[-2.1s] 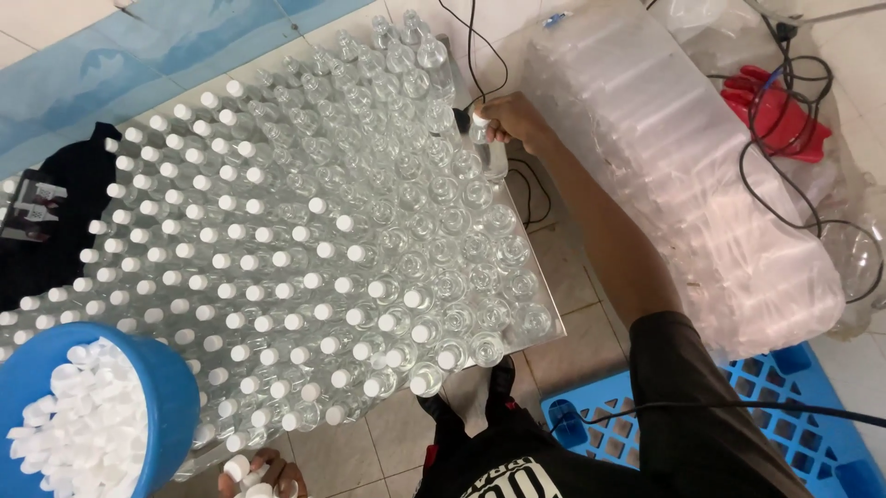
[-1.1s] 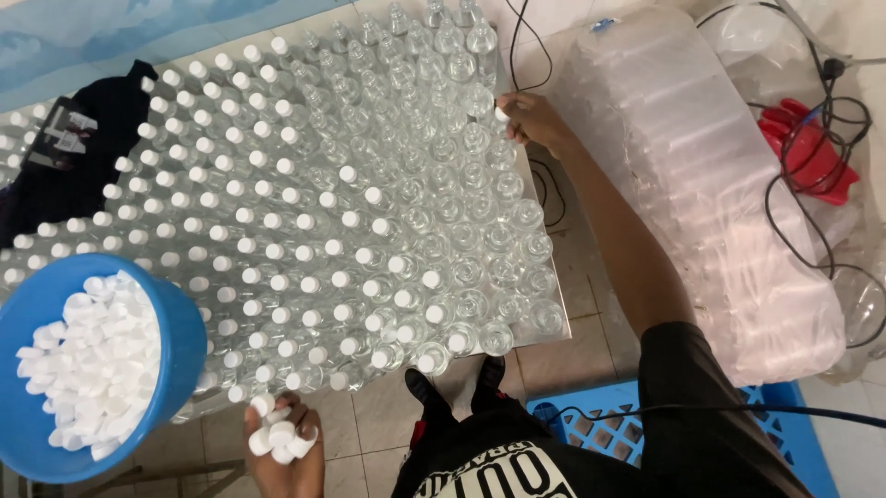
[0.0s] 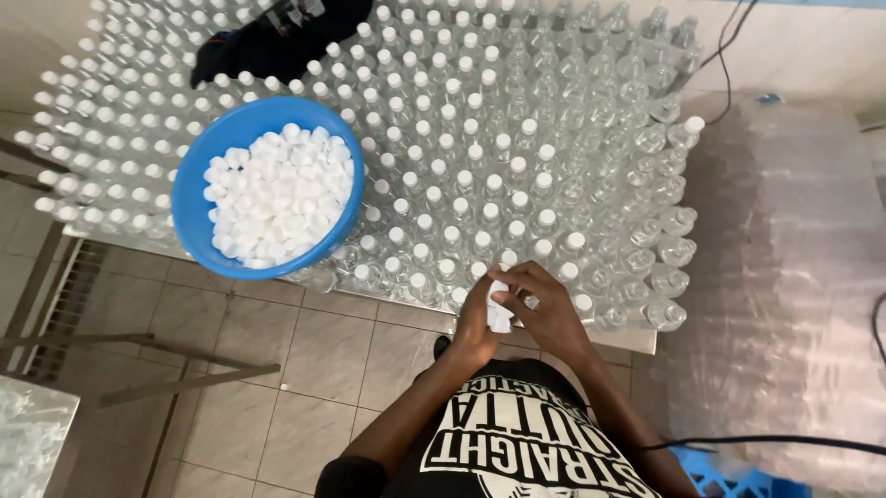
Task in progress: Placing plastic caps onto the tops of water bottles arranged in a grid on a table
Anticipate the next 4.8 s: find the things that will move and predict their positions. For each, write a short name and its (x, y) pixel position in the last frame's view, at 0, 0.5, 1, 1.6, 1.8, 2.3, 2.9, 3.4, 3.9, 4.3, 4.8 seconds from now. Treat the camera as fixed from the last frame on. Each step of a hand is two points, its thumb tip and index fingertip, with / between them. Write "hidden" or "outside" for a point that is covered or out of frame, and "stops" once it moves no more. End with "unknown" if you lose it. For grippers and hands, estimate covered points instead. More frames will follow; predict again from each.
blue bowl of caps: (269, 188) (269, 188) (269, 188) (269, 188) (269, 188) (269, 188) (275, 183) (287, 180) (384, 190) (500, 209) (500, 209)
handful of white caps: (500, 308) (448, 294) (428, 309) (471, 311) (517, 318) (497, 358) (435, 424) (394, 449) (435, 406) (563, 385) (744, 378)
white bottle cap: hidden (636, 321) (624, 322) (611, 315) (614, 319) (626, 312) hidden hidden (623, 311) stops
left hand: (494, 264)/(507, 277) (452, 262)/(457, 275) (434, 272)/(438, 289) (470, 276)/(475, 289) (511, 280)/(518, 292) (475, 325)/(485, 332) (407, 407)/(416, 403) (367, 433)/(378, 428) (412, 383)/(419, 383) (536, 358)/(541, 358) (730, 331)/(732, 345)
right hand: (495, 298)/(491, 273) (615, 317)/(637, 307) (611, 311)/(625, 308) (622, 309)/(613, 306) (619, 309)/(610, 307) (618, 305)/(615, 300) (348, 172)/(365, 174) (348, 179)/(359, 177) (445, 185)/(448, 184) (557, 235)/(521, 209) (761, 350)/(718, 323)

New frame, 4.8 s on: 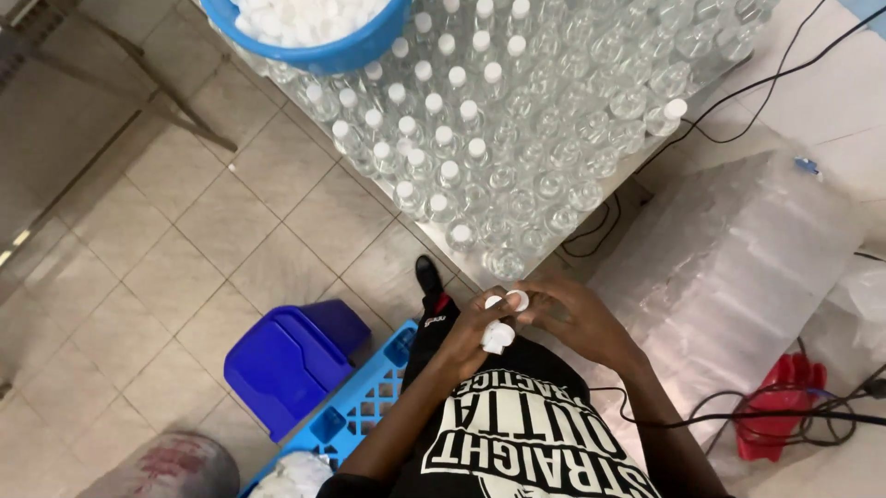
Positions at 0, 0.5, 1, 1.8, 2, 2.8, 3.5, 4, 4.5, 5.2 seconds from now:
handful of white caps: (497, 333) (470, 312) (462, 293) (458, 297) (460, 308) (535, 337) (448, 291) (447, 281) (464, 276) (485, 278)
white bottle cap: (516, 300) (511, 263) (510, 258) (511, 256) (500, 264) (511, 260) stops
white bottle cap: hidden hidden hidden hidden hidden (535, 298) (536, 233) stops
left hand: (517, 292)/(513, 305) (471, 274)/(477, 280) (466, 257)/(473, 265) (461, 257)/(471, 274) (460, 258)/(472, 281) (554, 279)/(549, 316) (439, 257)/(446, 261) (438, 248)/(445, 252) (457, 241)/(464, 247) (479, 240)/(488, 248)
right hand: (518, 314)/(510, 277) (505, 271)/(513, 251) (507, 257)/(508, 247) (507, 259)/(502, 247) (495, 264)/(493, 253) (545, 313)/(531, 283) (527, 238)/(535, 219) (535, 232)/(530, 223) (534, 234)/(530, 223) (508, 269)/(503, 235)

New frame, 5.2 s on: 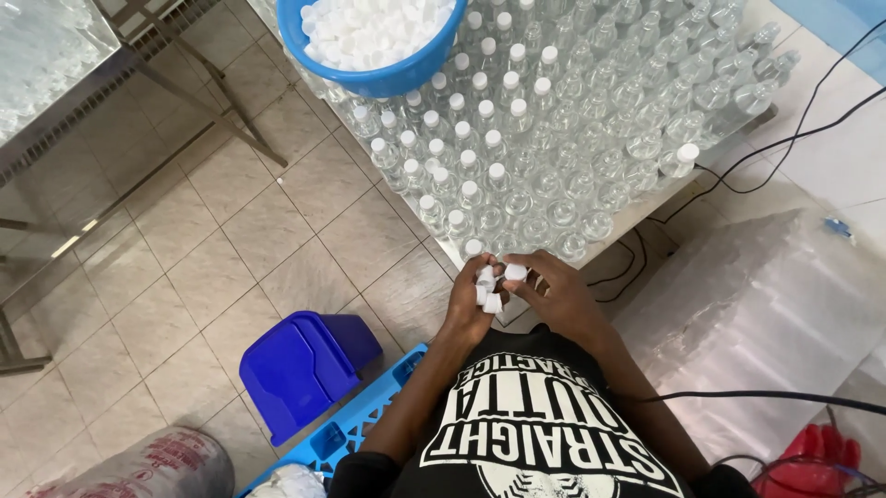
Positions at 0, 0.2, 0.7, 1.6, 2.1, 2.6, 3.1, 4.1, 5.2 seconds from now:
handful of white caps: (487, 290) (479, 289) (468, 289) (471, 292) (481, 292) (483, 288) (495, 290) (473, 293) (484, 282)
white bottle cap: (515, 273) (571, 235) stops
white bottle cap: hidden hidden hidden hidden hidden hidden (522, 286) (602, 215) (602, 214)
left hand: (485, 254)/(492, 262) (477, 254)/(483, 261) (464, 257)/(469, 262) (467, 261)/(472, 265) (478, 260)/(483, 265) (471, 256)/(478, 263) (494, 259)/(500, 266) (469, 264)/(473, 269) (479, 251)/(486, 257)
right hand: (507, 279)/(506, 249) (566, 247)/(576, 215) (566, 248)/(574, 227) (573, 241)/(567, 231) (572, 237)/(566, 231) (555, 255)/(562, 234) (514, 298)/(510, 267) (593, 220)/(601, 204) (594, 212)/(591, 208)

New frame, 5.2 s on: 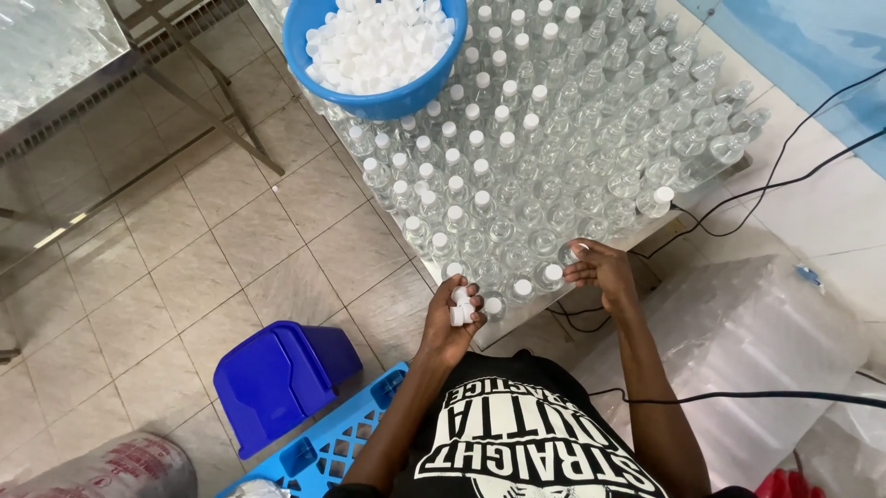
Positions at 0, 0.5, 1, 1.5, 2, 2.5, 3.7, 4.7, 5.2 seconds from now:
handful of white caps: (461, 307) (483, 304) (502, 325) (454, 316) (410, 290) (420, 293) (470, 300) (452, 306) (457, 301)
white bottle cap: hidden hidden hidden (494, 252) (475, 239) (479, 237) (472, 236) stops
left hand: (458, 276)/(464, 282) (476, 274)/(484, 277) (497, 293)/(504, 290) (442, 295)/(443, 291) (404, 269)/(405, 266) (411, 268)/(414, 269) (461, 261)/(480, 267) (447, 283)/(448, 278) (459, 294)/(456, 274)
right hand: (573, 246)/(571, 242) (576, 253)/(592, 240) (513, 336)/(503, 311) (486, 265)/(491, 244) (465, 245)/(473, 233) (466, 243)/(470, 243) (481, 278)/(471, 259) (479, 272)/(482, 273) (477, 270)/(478, 270)

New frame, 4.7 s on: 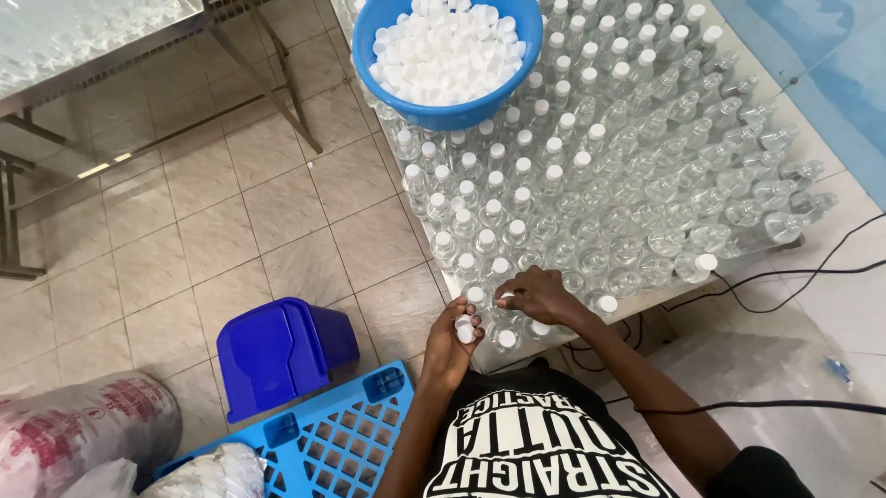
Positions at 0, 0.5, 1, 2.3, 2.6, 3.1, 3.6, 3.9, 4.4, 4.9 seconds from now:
handful of white caps: (465, 329) (472, 327) (490, 336) hidden hidden hidden hidden hidden hidden hidden
white bottle cap: hidden hidden (490, 313) (541, 284) stops
white bottle cap: hidden hidden hidden (476, 308) (473, 310) (472, 312) (508, 320) (553, 320) (573, 278) (575, 276)
left hand: (465, 306)/(467, 300) (476, 321)/(476, 300) (488, 315)/(504, 299) (479, 310)/(468, 282) (474, 310)/(464, 282) (473, 313)/(464, 285) (504, 316)/(495, 291) (539, 318)/(531, 287) (483, 298)/(480, 280) (463, 253)/(461, 238)
right hand: (498, 300)/(501, 300) (497, 297)/(497, 296) (505, 322)/(498, 289) (534, 287)/(533, 285) (536, 283)/(532, 287) (532, 285)/(531, 283) (533, 311)/(527, 283) (549, 331)/(546, 303) (567, 287)/(571, 269) (573, 276)/(568, 273)

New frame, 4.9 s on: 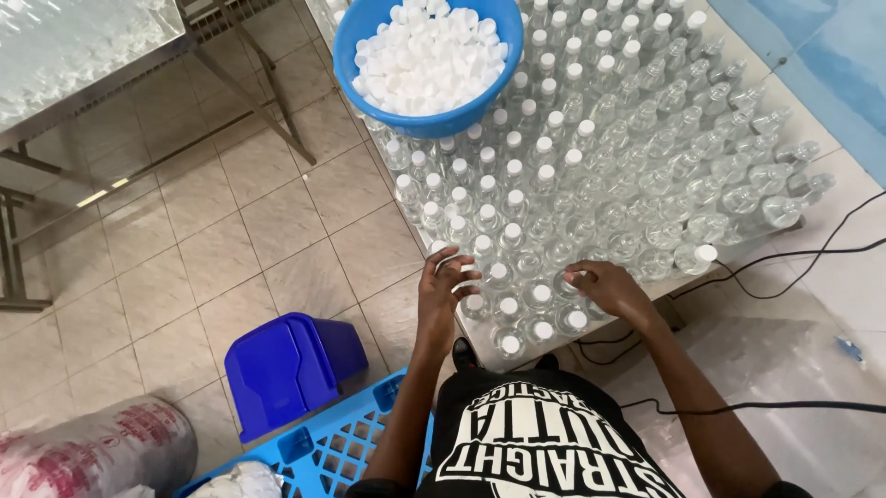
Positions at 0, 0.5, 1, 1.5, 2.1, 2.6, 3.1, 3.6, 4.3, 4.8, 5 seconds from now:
handful of white caps: hidden hidden hidden (437, 46) (401, 47) (408, 60) (486, 212) (495, 281) (468, 307) (474, 296) (478, 292)
white bottle cap: hidden hidden hidden hidden hidden hidden (520, 231) (529, 298) (543, 221) stops
left hand: (457, 265)/(455, 249) (445, 96)/(442, 58) (472, 103)/(475, 62) (452, 65)/(442, 35) (410, 36)/(398, 18) (412, 48)/(407, 37) (494, 211)/(493, 197) (508, 277)/(496, 258) (479, 304)/(466, 283) (486, 296)/(475, 276) (489, 292)/(481, 271)
right hand: (571, 277)/(566, 274) (566, 275)/(563, 273) (676, 286)/(674, 279) (688, 338)/(684, 332) (676, 331)/(671, 324) (636, 288)/(639, 274) (520, 242)/(528, 215) (519, 304)/(521, 277) (535, 226)/(539, 213) (539, 218)/(535, 218) (539, 220)/(535, 217)

